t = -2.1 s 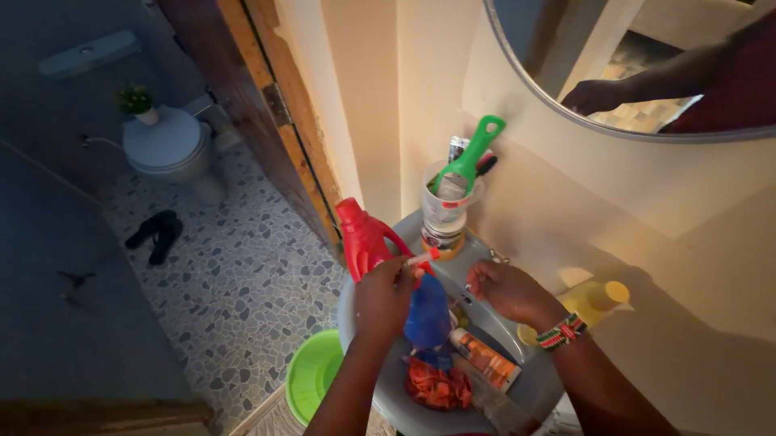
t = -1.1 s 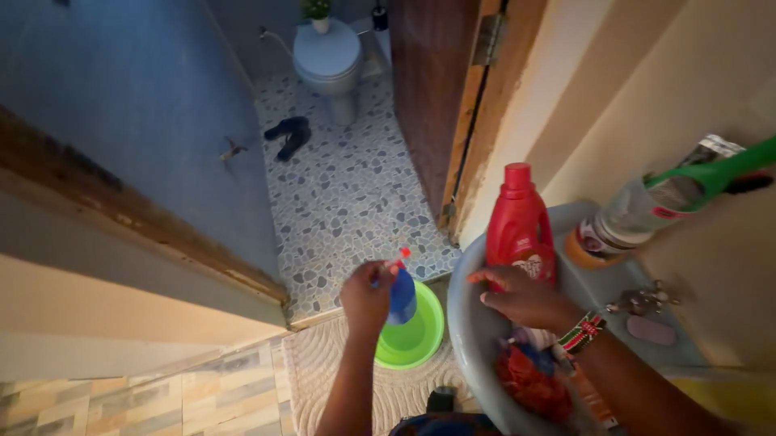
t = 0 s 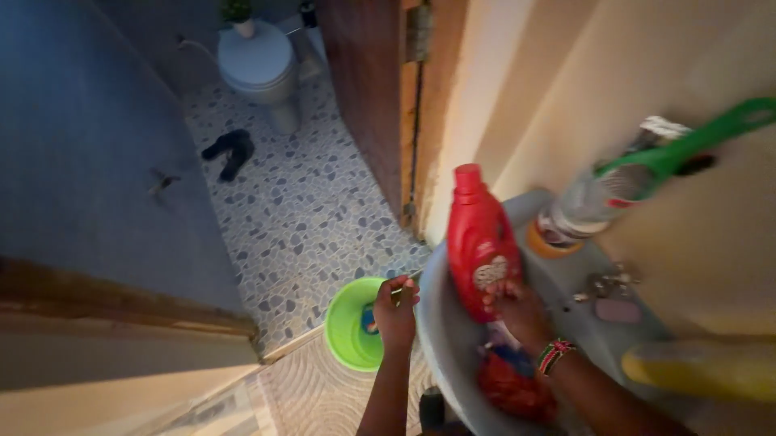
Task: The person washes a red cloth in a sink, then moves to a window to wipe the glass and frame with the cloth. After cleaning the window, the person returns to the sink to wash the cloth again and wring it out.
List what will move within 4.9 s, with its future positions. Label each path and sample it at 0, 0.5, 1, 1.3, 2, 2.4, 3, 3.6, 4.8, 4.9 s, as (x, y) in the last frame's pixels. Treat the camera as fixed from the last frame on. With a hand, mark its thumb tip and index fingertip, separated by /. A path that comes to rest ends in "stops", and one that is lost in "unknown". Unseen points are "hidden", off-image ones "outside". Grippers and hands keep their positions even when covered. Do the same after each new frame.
red fabric softener bottle: (483, 248) (491, 247) (503, 249) (514, 256) (464, 274) (465, 299) (465, 290) (463, 295) (476, 301) (497, 304)
red-orange cloth: (514, 388) (510, 378) (558, 325) (535, 310) (511, 254) (506, 279) (474, 297) (501, 261) (511, 297) (501, 278)
left hand: (409, 286)/(407, 282) (476, 255)/(443, 227) (497, 259)/(470, 222) (511, 261)/(480, 234) (475, 291)/(451, 261) (455, 328)/(432, 288) (444, 318)/(417, 287) (456, 313)/(432, 279) (484, 289)/(466, 276) (501, 305)/(481, 287)
right hand: (496, 300)/(489, 293) (506, 391)/(502, 351) (557, 316)/(551, 306) (537, 307)/(549, 301) (496, 276)/(507, 243) (487, 287)/(488, 268) (462, 309)/(469, 289) (488, 254)/(483, 245) (506, 290)/(509, 289) (512, 270)/(507, 286)

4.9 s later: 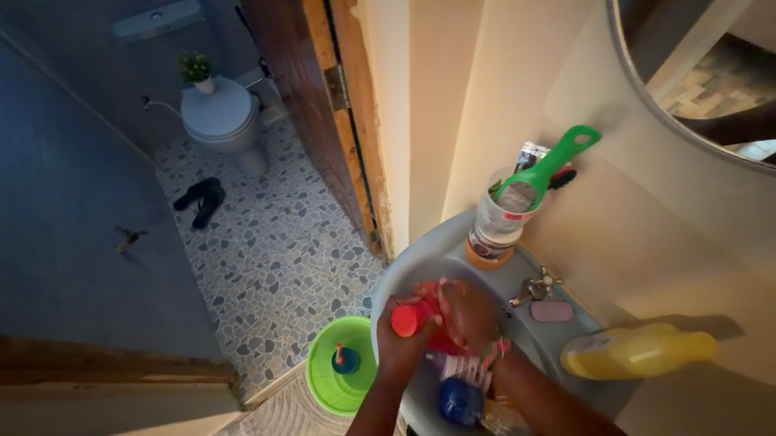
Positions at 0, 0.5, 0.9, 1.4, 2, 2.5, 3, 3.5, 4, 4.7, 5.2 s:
red fabric softener bottle: (427, 321) (420, 322) (418, 321) (418, 326) (426, 328) (454, 304) (457, 346) (441, 333) (443, 331) (429, 329) (433, 341)
red-orange cloth: (435, 294) (433, 299) (404, 295) (421, 306) (429, 310) (432, 331) (446, 313) (448, 290) (457, 295) (443, 307) (462, 313)
left hand: (437, 321)/(419, 305) (403, 328)/(387, 310) (385, 321)/(362, 313) (402, 329)/(370, 315) (447, 331)/(406, 308) (410, 339)/(385, 293) (407, 337)/(410, 287) (455, 332)/(422, 296) (423, 330)/(408, 318) (425, 312)/(403, 310) (398, 341)/(383, 334)
right hand: (448, 285)/(449, 301) (429, 294)/(439, 292) (410, 308)/(409, 286) (426, 339)/(430, 305) (433, 335)/(436, 291) (440, 363)/(421, 309) (436, 332)/(427, 315) (433, 299)/(434, 280) (458, 290)/(443, 284) (440, 318)/(445, 303) (454, 308)/(452, 306)

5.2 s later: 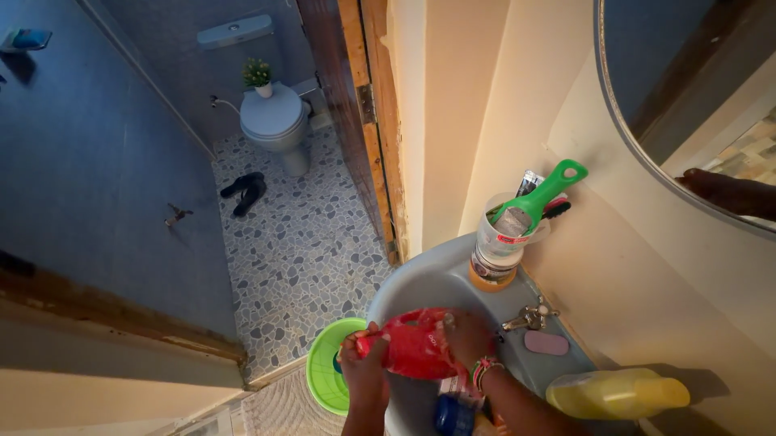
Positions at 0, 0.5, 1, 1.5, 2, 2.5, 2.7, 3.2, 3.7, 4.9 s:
red fabric softener bottle: (416, 344) (415, 340) (402, 319) (415, 320) (428, 331) (412, 335) (412, 338) (413, 338) (417, 340) (384, 380)
red-orange cloth: (450, 325) (452, 329) (413, 316) (410, 286) (405, 313) (431, 334) (433, 320) (436, 317) (425, 344) (444, 336)
left hand: (383, 338)/(371, 330) (398, 343)/(377, 331) (408, 326)/(400, 305) (431, 336)/(410, 304) (418, 359)/(397, 320) (408, 356)/(382, 326) (412, 356)/(382, 323) (416, 358)/(386, 327) (407, 360)/(379, 332) (431, 355)/(426, 349)
right hand: (442, 319)/(442, 317) (438, 330)/(445, 316) (406, 338)/(416, 295) (402, 287)/(407, 280) (408, 318)/(403, 301) (426, 330)/(426, 316) (427, 318)/(431, 311) (425, 319)/(438, 308) (418, 341)/(434, 326) (439, 352)/(441, 327)

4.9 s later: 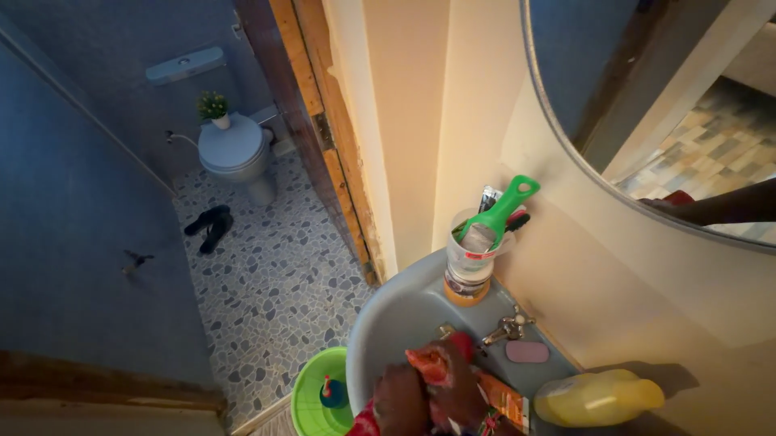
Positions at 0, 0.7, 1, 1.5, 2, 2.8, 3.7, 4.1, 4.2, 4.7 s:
red fabric softener bottle: (373, 417) (427, 342) (417, 313) (459, 329) (452, 386) (453, 388) (453, 373) (447, 367) (447, 367) (419, 388)
red-orange cloth: (430, 363) (450, 301) (418, 324) (519, 296) (500, 357) (480, 347) (455, 365) (481, 364) (481, 348) (450, 368)
left hand: (419, 384)/(415, 378) (447, 377)/(421, 355) (439, 364)/(420, 352) (478, 399)/(455, 375) (489, 419)/(446, 388) (483, 418)/(423, 362) (483, 390)/(451, 347) (474, 386)/(437, 348) (468, 386)/(428, 348) (431, 403)/(382, 342)
right hand: (427, 380)/(427, 354) (430, 320)/(446, 289) (408, 347)/(405, 332) (495, 259)/(478, 248) (461, 344)/(452, 323) (464, 307)/(460, 297) (465, 392)/(446, 364) (477, 368)/(471, 335) (473, 355)/(467, 332) (441, 370)/(448, 352)

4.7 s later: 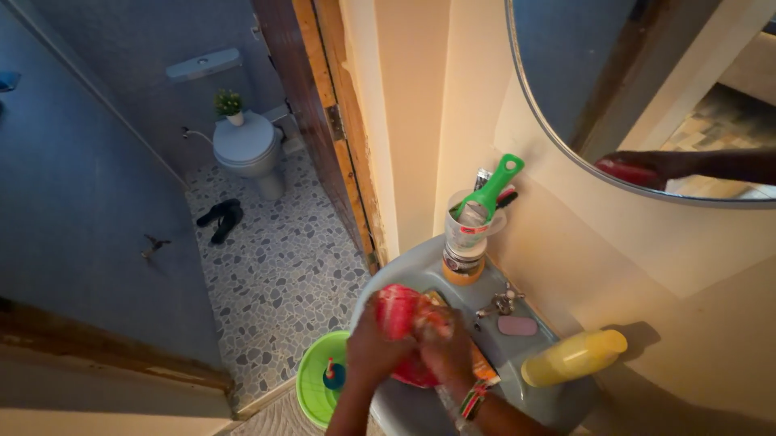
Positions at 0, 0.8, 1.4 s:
red fabric softener bottle: (404, 329) (385, 344) (397, 362)
red-orange cloth: (432, 319) (458, 358) hidden
left hand: (414, 340)/(373, 294) (353, 349)/(315, 339) (375, 380)/(358, 375)
right hand: (424, 320)/(431, 306) (459, 359)/(459, 340) (432, 343)/(442, 321)

